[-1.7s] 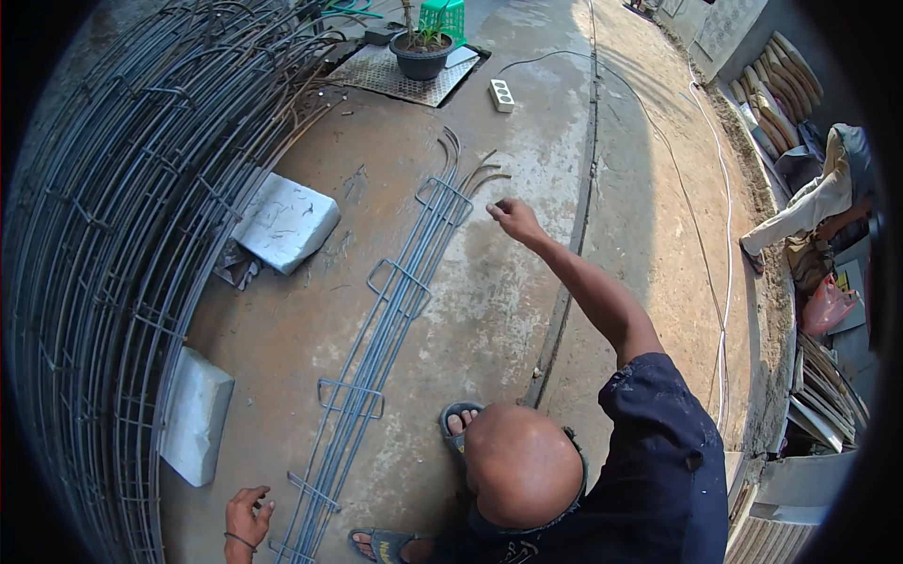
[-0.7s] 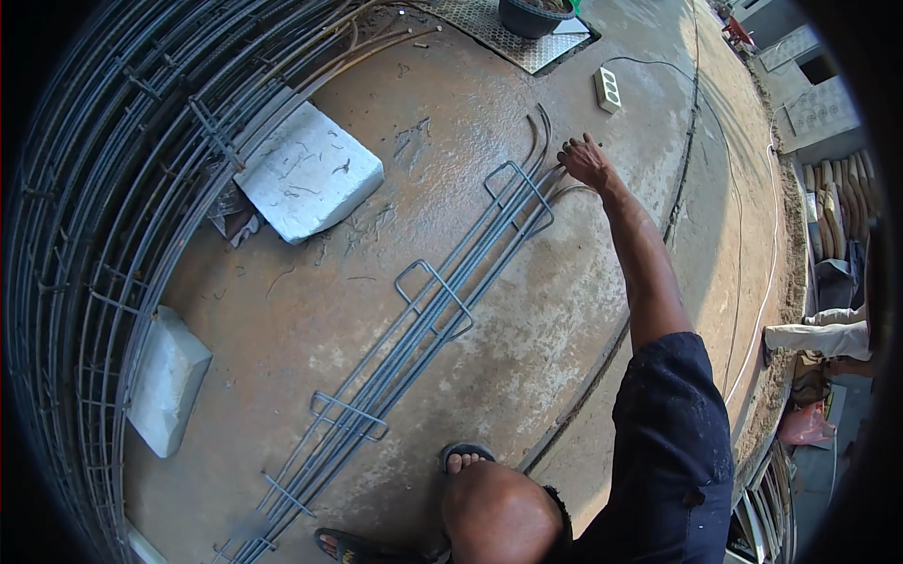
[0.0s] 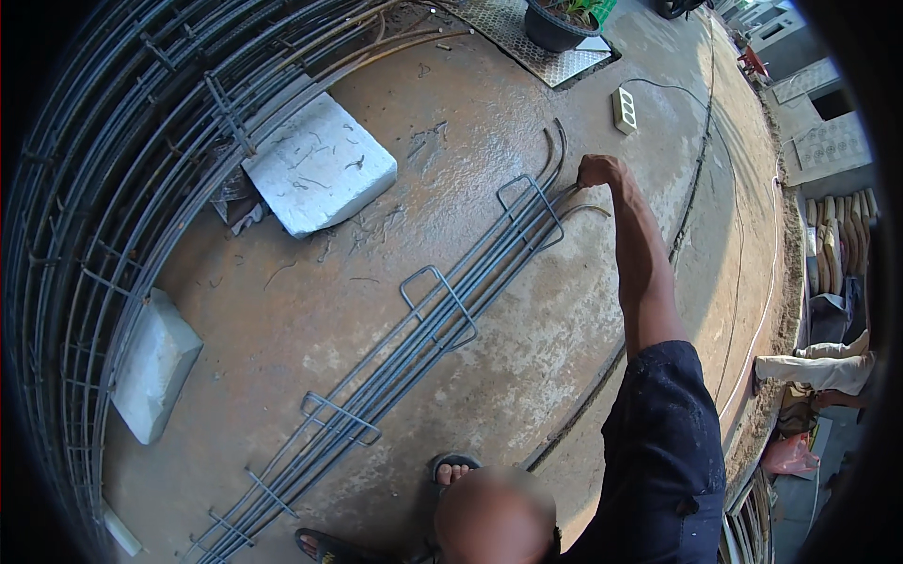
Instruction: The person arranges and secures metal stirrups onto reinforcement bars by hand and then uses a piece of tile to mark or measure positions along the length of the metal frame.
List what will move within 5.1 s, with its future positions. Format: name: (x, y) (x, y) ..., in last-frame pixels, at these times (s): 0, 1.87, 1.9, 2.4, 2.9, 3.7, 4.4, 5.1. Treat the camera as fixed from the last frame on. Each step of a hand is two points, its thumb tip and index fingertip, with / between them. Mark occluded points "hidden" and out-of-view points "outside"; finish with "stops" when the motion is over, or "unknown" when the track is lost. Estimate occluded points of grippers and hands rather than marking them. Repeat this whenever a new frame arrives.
bundle of long hooked steel rebars: (412, 345) (526, 384) (526, 384) (526, 384) (526, 384) (526, 384) (526, 384) (509, 266)
left hand: outside (457, 490)/(473, 473) (444, 488)/(460, 470) (325, 487)/(304, 421) outside (513, 257)/(507, 250) (489, 191)/(502, 183) (479, 196)/(485, 188)
right hand: (579, 183)/(586, 179) (680, 538)/(649, 515) outside/(640, 534) outside outside (627, 506)/(634, 533) (607, 348)/(602, 334) (548, 238)/(554, 236)

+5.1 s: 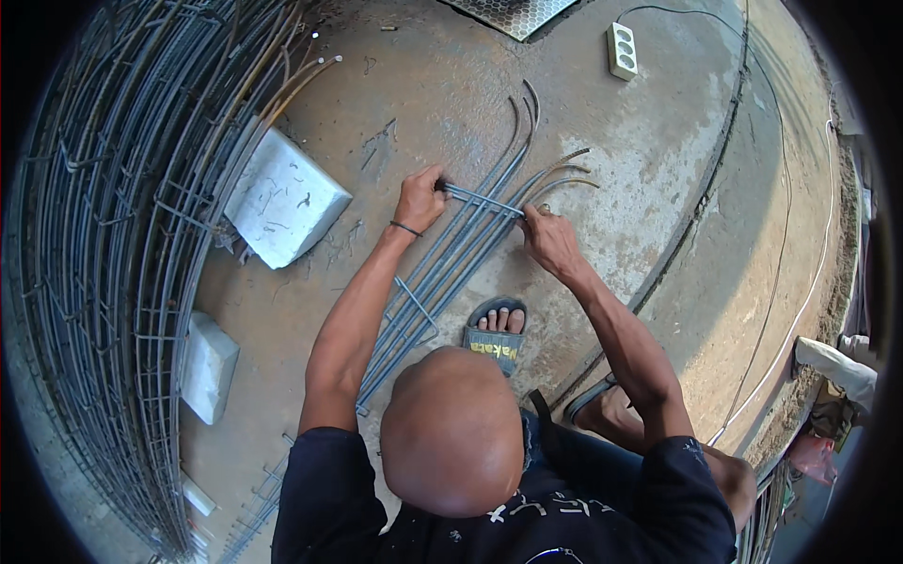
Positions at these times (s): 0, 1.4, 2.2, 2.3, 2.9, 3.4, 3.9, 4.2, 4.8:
bundle of long hooked steel rebars: (416, 303) (444, 290) (460, 277) (466, 276) (447, 278) (445, 289) stops
right hand: (522, 226)/(529, 222) (514, 234)/(516, 232) (512, 235)/(521, 225) (519, 238)/(526, 229) (527, 242)/(529, 226) (520, 225)/(525, 224) (495, 221)/(509, 220) stops

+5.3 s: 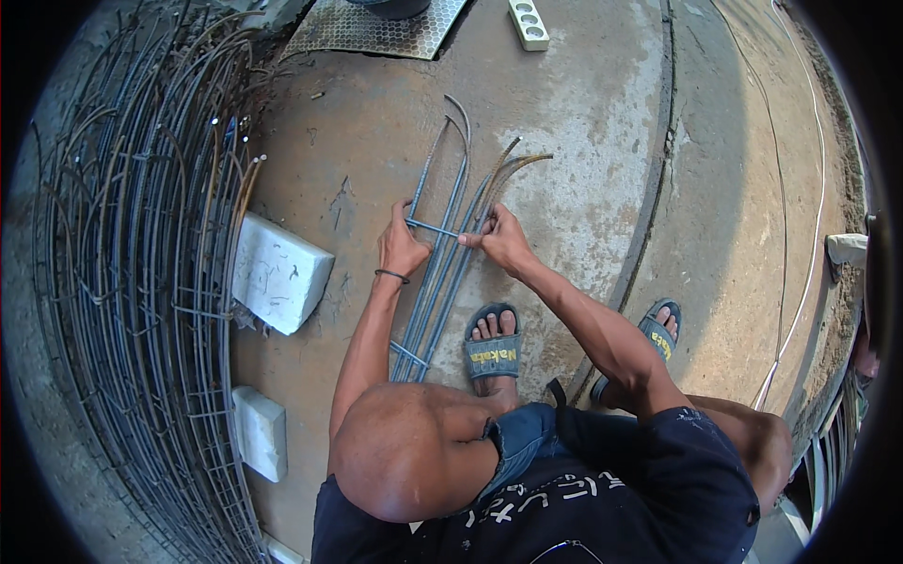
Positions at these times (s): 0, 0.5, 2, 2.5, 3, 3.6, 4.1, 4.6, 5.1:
bundle of long hooked steel rebars: (423, 313) (423, 312) (420, 309) (419, 308) (418, 311) (401, 296) (415, 262) (419, 262) (406, 307)
rectangular steel stirrup: (435, 230) (435, 228) (436, 230) (434, 228) (432, 228) (415, 227) (412, 217) (412, 221) (427, 222)
left hand: (427, 243)/(408, 201) (432, 251)/(398, 186) (408, 207)/(417, 217) (408, 209)/(410, 211) (407, 212)/(406, 207) (387, 216)/(389, 206) (385, 204)/(389, 208) (385, 207)/(391, 209) (398, 212)/(400, 203)
right hand: (459, 240)/(483, 226) (457, 240)/(482, 227) (460, 244)/(486, 228) (456, 243)/(479, 228) (454, 242)/(476, 227) (442, 241)/(467, 217) (435, 233)/(463, 203) (433, 235)/(464, 199) (449, 237)/(475, 210)

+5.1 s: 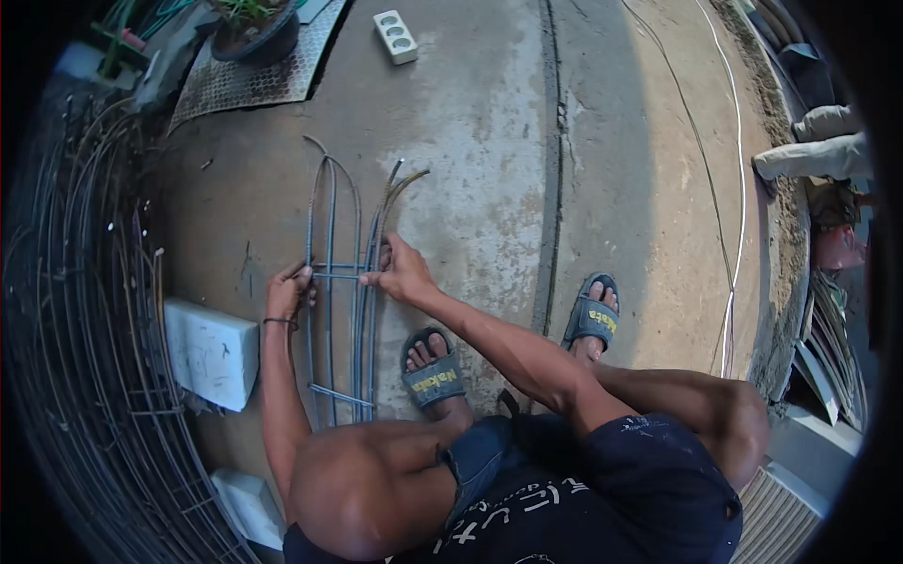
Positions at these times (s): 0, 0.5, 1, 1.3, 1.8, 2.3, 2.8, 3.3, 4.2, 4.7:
bundle of long hooked steel rebars: (343, 360) (371, 383) (365, 403) (357, 412) (355, 424) (365, 357) (362, 359) (373, 371) (352, 353) (329, 382)
rectangular steel stirrup: (339, 272) (359, 264) (364, 255) (364, 258) (361, 263) (358, 267) (365, 268) (375, 266) (381, 288) (380, 303)
left hand: (309, 269)/(310, 259) (331, 260)/(330, 248) (331, 248)/(329, 250) (335, 251)/(328, 256) (331, 254)/(330, 253) (328, 263)/(328, 259) (329, 263)/(328, 258) (338, 262)/(338, 255) (357, 295)/(357, 287) (366, 302)/(355, 292)
right hand: (362, 282)/(382, 247) (383, 269)/(400, 242) (382, 262)/(396, 234) (381, 265)/(395, 235) (383, 263)/(395, 239) (380, 271)/(394, 245) (389, 257)/(406, 234) (441, 104)/(447, 80) (206, 69)/(202, 61) (211, 36)/(216, 21)

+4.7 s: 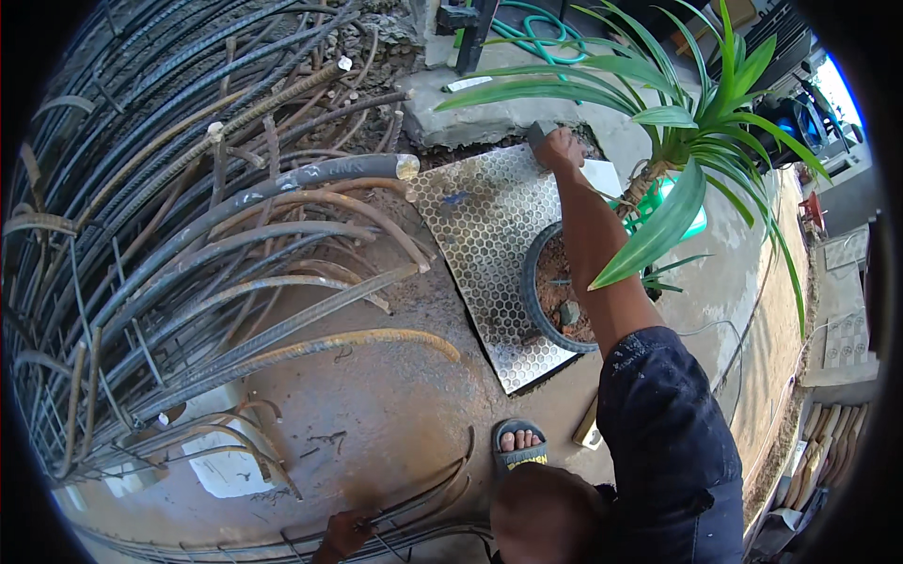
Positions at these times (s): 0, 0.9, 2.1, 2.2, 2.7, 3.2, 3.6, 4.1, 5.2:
bundle of long hooked steel rebars: (303, 543) (302, 555) (315, 548) (318, 548) (318, 545) (317, 547) (318, 545) (318, 547) (315, 561)
rectangular steel stirrup: (388, 543) (395, 530) (388, 517) (390, 519) (392, 516) (390, 516) (389, 511) (387, 513) (390, 525)
grey piece of paving tile: (543, 140) (471, 176) (411, 522) (419, 523) (408, 517) stops
left hand: (379, 530)/(378, 514) (380, 516)/(380, 502) (380, 502)/(375, 490) (382, 502)/(376, 491) (385, 499)/(377, 490) (384, 501)/(374, 487) (375, 511)/(367, 487) (377, 512)/(365, 489) (400, 541)/(377, 503)
right hand: (543, 143)/(561, 133) (474, 163)/(494, 179) (437, 524)/(417, 499) (441, 525)/(428, 497) (416, 509)/(413, 491) (429, 529)/(420, 495) (423, 530)/(421, 498) (423, 528)/(419, 497) (426, 524)/(417, 491)

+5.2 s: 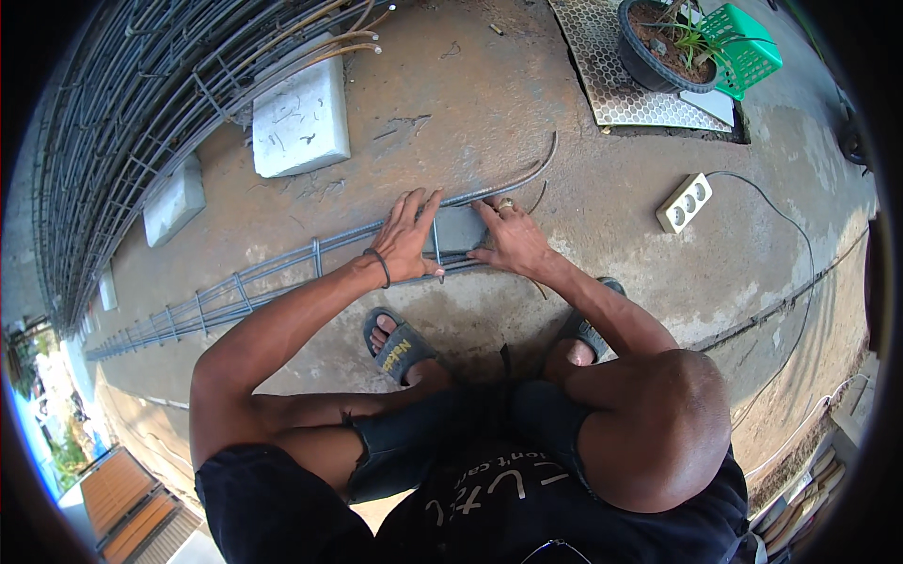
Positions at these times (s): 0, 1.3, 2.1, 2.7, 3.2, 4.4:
left hand: (440, 268)/(435, 192) (423, 291)/(422, 284) (459, 284)/(448, 278) (459, 283)/(446, 275) (461, 279)/(452, 280) (424, 283)/(425, 268)
right hand: (478, 254)/(481, 202) (459, 267)/(470, 222) (465, 271)/(469, 235) (474, 269)/(474, 239) (470, 267)/(473, 237) (480, 276)/(474, 225)

